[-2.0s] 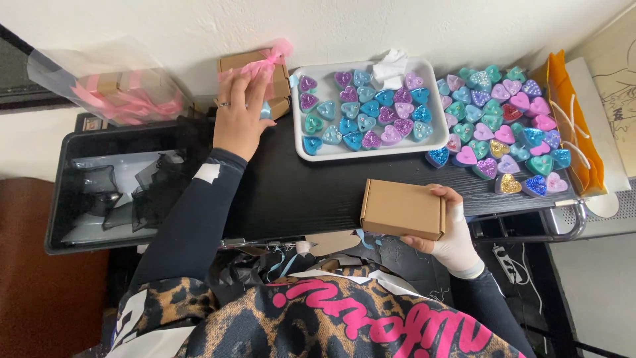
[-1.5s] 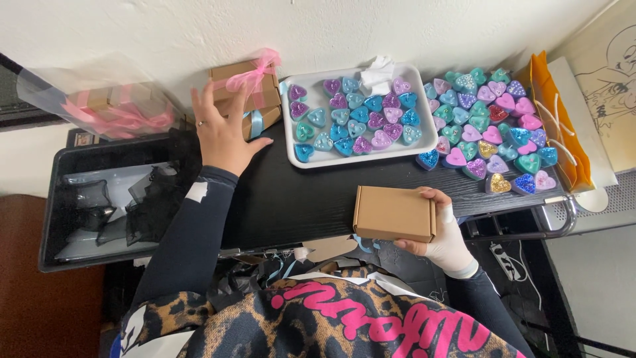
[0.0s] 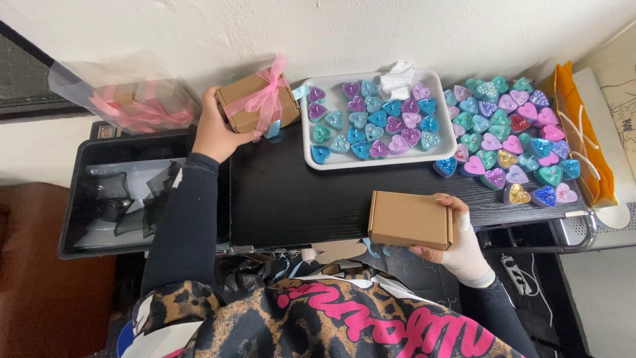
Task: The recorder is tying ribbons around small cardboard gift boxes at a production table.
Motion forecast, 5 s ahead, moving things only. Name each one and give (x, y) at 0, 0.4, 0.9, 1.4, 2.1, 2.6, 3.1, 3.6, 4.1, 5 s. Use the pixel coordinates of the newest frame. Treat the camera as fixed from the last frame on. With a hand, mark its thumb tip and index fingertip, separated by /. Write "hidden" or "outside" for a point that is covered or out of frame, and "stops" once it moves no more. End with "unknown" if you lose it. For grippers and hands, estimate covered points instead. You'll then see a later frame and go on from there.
small brown cardboard box: (410, 220) (410, 220) (409, 209) (408, 202) (400, 181) stops
sheer pink ribbon: hidden hidden hidden hidden hidden hidden (477, 224) (507, 232) (505, 256) (389, 247)
stack of gift boxes with pink and blue bows: (258, 101) (257, 95) (276, 84) stops
left hand: (260, 133)/(222, 87) (255, 126)/(220, 74) (276, 136)/(196, 88) (417, 241)/(419, 193) (399, 219)/(393, 186) (397, 219)/(387, 180) (398, 214)/(390, 179) (386, 215)/(366, 188) (476, 260)/(526, 244) (272, 256)/(291, 285)
right hand: (414, 252)/(438, 201) (413, 254)/(437, 203) (417, 241)/(443, 196) (454, 228)/(470, 211) (463, 218)/(474, 213) (459, 217)/(456, 214) (476, 219)/(470, 222) (520, 232)/(515, 228) (479, 271)/(479, 259) (520, 248)/(518, 237)

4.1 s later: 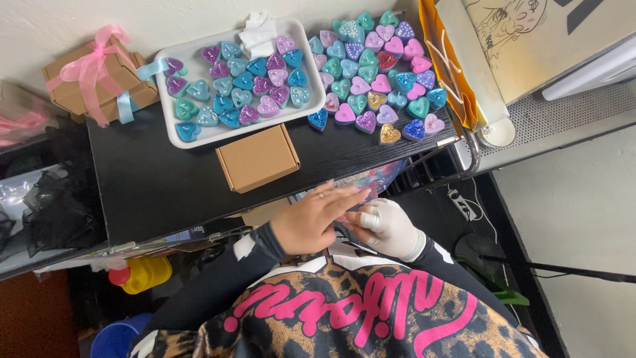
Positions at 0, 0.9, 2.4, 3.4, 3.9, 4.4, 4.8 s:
sheer pink ribbon: (360, 206) (241, 228) (226, 250) (315, 184) (307, 176) (315, 170) (274, 152)
left hand: (331, 218)/(362, 191) (36, 286)/(57, 311) (222, 267)/(247, 269) (271, 197)/(283, 179) (282, 167)/(296, 141) (294, 189)/(293, 195) (181, 162)/(193, 176)
right hand: (349, 225)/(342, 214) (409, 187)/(407, 177) (380, 163)/(379, 161) (343, 186)/(344, 185) (338, 172)/(340, 178) (339, 167)/(331, 164) (363, 140)/(354, 141)

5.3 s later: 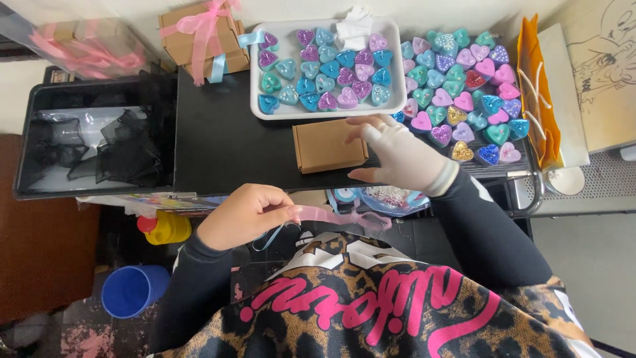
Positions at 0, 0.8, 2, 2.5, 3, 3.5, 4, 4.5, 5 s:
small brown cardboard box: (329, 146) (340, 152) (338, 182) (354, 154) (355, 151) (339, 168) (341, 154) stops
sheer pink ribbon: (323, 215) (323, 208) (380, 168) (381, 141) (324, 157) (334, 174) (376, 145) (392, 154) (393, 156)
left hand: (295, 212)/(295, 218) (289, 146)/(334, 166) (324, 162)/(336, 172) (350, 142)/(348, 144) (315, 147)/(311, 141) (359, 143)/(375, 141) (362, 126)/(377, 104) (384, 171)/(386, 125) (365, 183)/(380, 139)
right hand: (354, 177)/(347, 141) (333, 180)/(363, 115) (378, 158)/(385, 174) (359, 151)/(389, 148) (359, 154)/(390, 146) (343, 161)/(358, 144) (375, 140)/(389, 113) (411, 136)/(397, 128) (409, 143)/(397, 134)

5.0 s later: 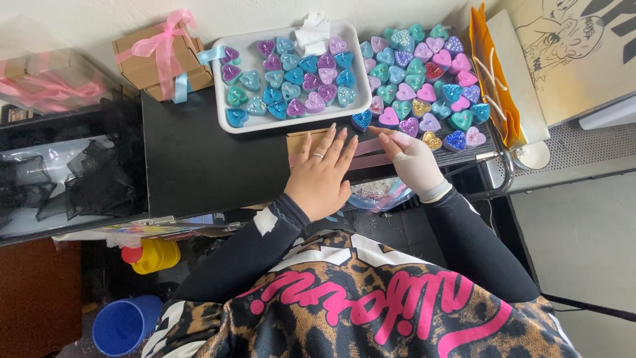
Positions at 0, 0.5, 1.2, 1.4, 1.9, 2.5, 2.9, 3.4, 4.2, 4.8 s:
small brown cardboard box: (316, 154) (315, 156) (314, 158) (312, 157) (315, 156) (315, 159) (311, 166) (322, 161) (324, 146) (329, 149)
sheer pink ribbon: (368, 152) (371, 159) (379, 159) (297, 160) (348, 155) (325, 164) (314, 176) (327, 165) (325, 158) (325, 158)
left hand: (345, 181)/(353, 137) (342, 183)/(349, 139) (351, 185)/(343, 136) (350, 169)/(344, 131) (344, 167)/(341, 127) (318, 156)/(317, 128) (309, 153)/(312, 128) (310, 160)/(296, 132) (299, 157)/(292, 131) (293, 158)/(296, 132)
right hand: (382, 138)/(370, 130) (393, 141)/(383, 135) (425, 152)/(419, 119) (348, 174)/(334, 140) (357, 133)/(349, 111) (333, 177)/(323, 151) (326, 177)/(335, 157) (342, 171)/(342, 152) (352, 152)/(368, 151) (351, 143)/(370, 146)

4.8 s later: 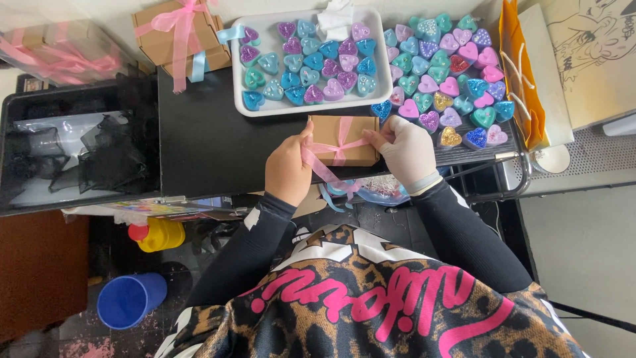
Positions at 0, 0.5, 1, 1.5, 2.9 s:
small brown cardboard box: (343, 141) (345, 144) (347, 147) (369, 156) (326, 195)
sheer pink ribbon: (339, 150) (341, 153) (344, 160) (373, 164) (326, 215)
left hand: (306, 148)/(311, 122) (310, 139)/(305, 142) (309, 143)/(312, 144) (302, 147)/(322, 140) (357, 186)/(372, 200)
right hand: (366, 136)/(385, 141) (368, 139)/(388, 146) (378, 153)/(389, 159) (410, 153)/(422, 167) (361, 209)/(387, 202)

